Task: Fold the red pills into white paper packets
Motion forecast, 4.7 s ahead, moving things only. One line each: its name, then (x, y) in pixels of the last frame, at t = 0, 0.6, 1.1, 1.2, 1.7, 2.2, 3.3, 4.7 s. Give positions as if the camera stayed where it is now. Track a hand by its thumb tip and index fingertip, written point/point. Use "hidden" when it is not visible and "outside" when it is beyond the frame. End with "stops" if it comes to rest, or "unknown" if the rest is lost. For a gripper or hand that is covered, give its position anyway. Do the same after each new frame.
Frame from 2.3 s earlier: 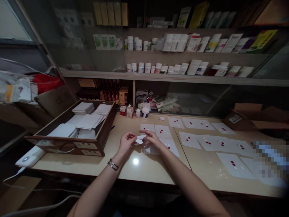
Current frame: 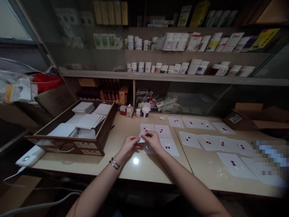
small folded white paper packet: (141, 139) (140, 141) (139, 141) (139, 141) (140, 144) (142, 132) (141, 133) (145, 133)
left hand: (142, 137)/(141, 141) (140, 138)/(137, 138) (139, 137)/(139, 138) (139, 137)/(138, 138) (142, 141)/(140, 143) (148, 133)/(144, 131) (144, 135)/(140, 129) (143, 134)/(146, 132)
right hand: (141, 135)/(144, 138) (140, 138)/(140, 139) (142, 138)/(139, 139) (143, 139)/(139, 139) (140, 141)/(140, 143) (144, 134)/(145, 133) (142, 136)/(142, 136) (145, 134)/(146, 135)

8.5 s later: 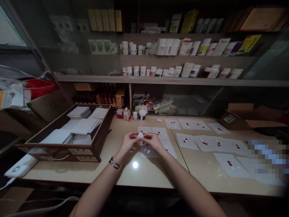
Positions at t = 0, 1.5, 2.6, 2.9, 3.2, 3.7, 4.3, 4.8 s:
small folded white paper packet: (140, 136) (140, 141) (139, 139) (138, 141) (139, 139) (143, 138) (153, 119) (153, 119)
left hand: (142, 137)/(139, 135) (143, 137)/(139, 142) (139, 138)/(138, 139) (140, 138)/(137, 141) (140, 139)/(138, 140) (143, 136)/(142, 136) (138, 129)/(139, 129) (135, 129)/(137, 129)
right hand: (140, 138)/(141, 139) (141, 137)/(142, 140) (138, 141)/(140, 143) (138, 142)/(140, 143) (139, 141)/(141, 143) (145, 135)/(146, 134) (156, 119)/(156, 118) (153, 121)/(153, 121)

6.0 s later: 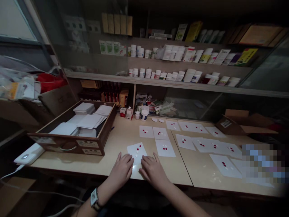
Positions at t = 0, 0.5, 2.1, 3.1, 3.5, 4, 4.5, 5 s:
white paper square with red pills: (137, 153) (134, 154) (137, 150) (139, 147) (137, 146) stops
left hand: (131, 166)/(136, 162) (132, 164)/(135, 164) (137, 163)/(135, 164) (136, 149)/(135, 151) (133, 150)/(135, 151) (139, 154)/(138, 147) (140, 154)/(138, 147) (141, 156)/(140, 148)
right hand: (142, 169)/(141, 165) (140, 151)/(138, 149) (145, 157)/(143, 159) (143, 151)/(143, 153) (143, 147)/(142, 149) stops

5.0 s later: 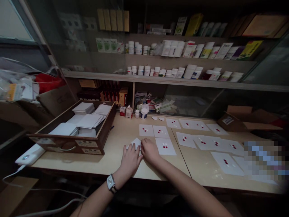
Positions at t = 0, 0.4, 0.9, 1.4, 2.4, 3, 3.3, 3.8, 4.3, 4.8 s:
left hand: (141, 155)/(140, 146) (140, 157)/(139, 147) (138, 160)/(134, 148) (141, 156)/(143, 147) (141, 157)/(141, 147) (137, 156)/(140, 151) (135, 158)/(140, 154) (133, 158)/(139, 152) (136, 160)/(138, 159) (136, 156)/(137, 159)
right hand: (143, 146)/(142, 146) (144, 158)/(140, 151) (140, 161)/(140, 151) (141, 160)/(139, 151) (150, 149)/(146, 144) (144, 155)/(144, 156) (142, 159)/(141, 161) (143, 159)/(137, 155) (143, 158)/(138, 157) (144, 160)/(137, 156)

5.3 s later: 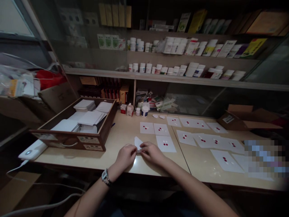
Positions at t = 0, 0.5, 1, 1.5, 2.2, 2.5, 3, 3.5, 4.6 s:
left hand: (135, 151)/(138, 153) (138, 155)/(138, 157) (138, 150)/(138, 153) (136, 146)/(137, 139) (135, 147)/(139, 146) (137, 154)/(140, 147) (137, 153)/(139, 147) (138, 157)/(139, 147) unknown
right hand: (141, 153)/(139, 153) (142, 155)/(140, 154) (140, 151)/(139, 152) (140, 147)/(141, 148) (140, 146)/(141, 147) (140, 146)/(140, 146) (139, 147)/(136, 145) (142, 157)/(137, 148) (141, 146)/(141, 143)

